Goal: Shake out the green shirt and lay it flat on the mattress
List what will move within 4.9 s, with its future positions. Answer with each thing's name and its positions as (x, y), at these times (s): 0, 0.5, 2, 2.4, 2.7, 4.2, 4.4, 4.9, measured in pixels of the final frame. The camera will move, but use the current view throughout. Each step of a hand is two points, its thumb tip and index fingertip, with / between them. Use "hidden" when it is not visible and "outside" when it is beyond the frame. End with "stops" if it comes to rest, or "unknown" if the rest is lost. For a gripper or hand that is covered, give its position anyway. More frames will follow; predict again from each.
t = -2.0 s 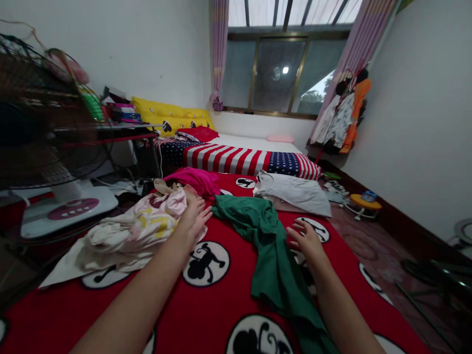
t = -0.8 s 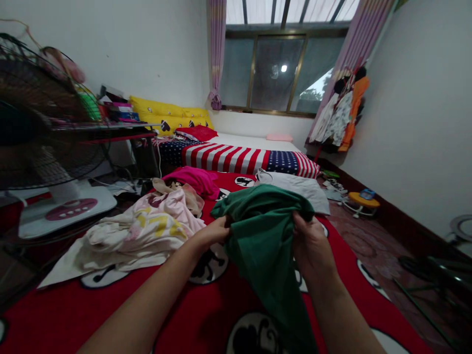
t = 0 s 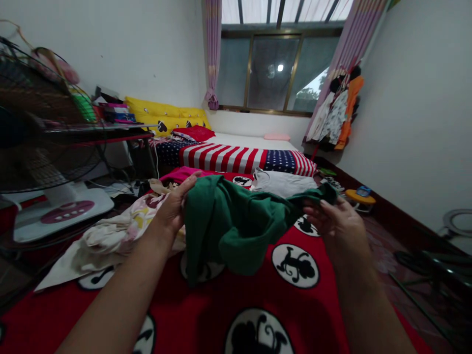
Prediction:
green shirt: (243, 221) (236, 242) (228, 293) (244, 292) (236, 285) (242, 217) (233, 217) (240, 205)
left hand: (202, 181)/(204, 174) (219, 232)/(215, 225) (122, 202)/(135, 225) (205, 237)/(202, 237) (235, 217)/(234, 220) (197, 181)/(195, 159) (192, 187)/(189, 175) (248, 251)/(250, 222)
right hand: (315, 202)/(324, 194) (257, 256)/(247, 235) (295, 277)/(294, 278) (275, 275)/(258, 260) (246, 274)/(238, 221) (263, 192)/(268, 179) (263, 208)/(261, 206) (271, 237)/(270, 228)

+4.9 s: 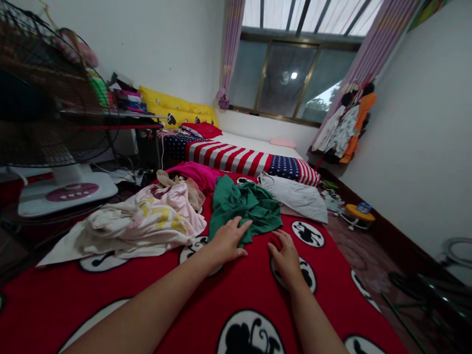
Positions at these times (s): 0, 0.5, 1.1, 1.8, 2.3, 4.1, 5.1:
green shirt: (243, 206) (233, 200) (231, 202) (236, 212) (250, 216) (245, 293) (241, 263)
left hand: (247, 253)/(252, 224) (181, 179)/(175, 170) (213, 214)/(223, 213) (216, 248)/(228, 233) (225, 211)/(221, 210) (159, 325)/(145, 321) (247, 230)/(241, 214)
right hand: (271, 242)/(271, 233) (271, 241)/(274, 224) (254, 244)/(252, 231) (282, 236)/(280, 229) (294, 232)/(291, 230) outside (290, 223)/(293, 225)

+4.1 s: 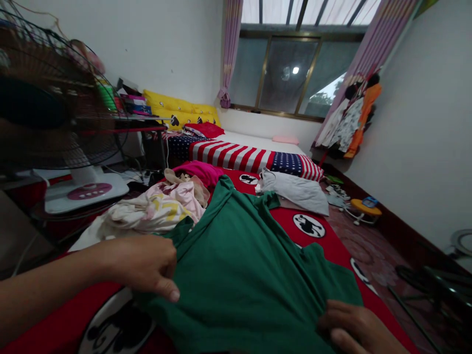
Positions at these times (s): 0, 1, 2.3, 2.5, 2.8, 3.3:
green shirt: (247, 270) (244, 250) (241, 236) (239, 246) (239, 246) (254, 281)
left hand: (174, 296)/(162, 293) (249, 222)/(244, 208) (245, 224)/(244, 210) unknown
right hand: (326, 329)/(322, 335) (292, 215)/(294, 217) (194, 202)/(197, 195) (233, 209)/(232, 206) (321, 258)/(329, 249) (354, 283)/(357, 275)

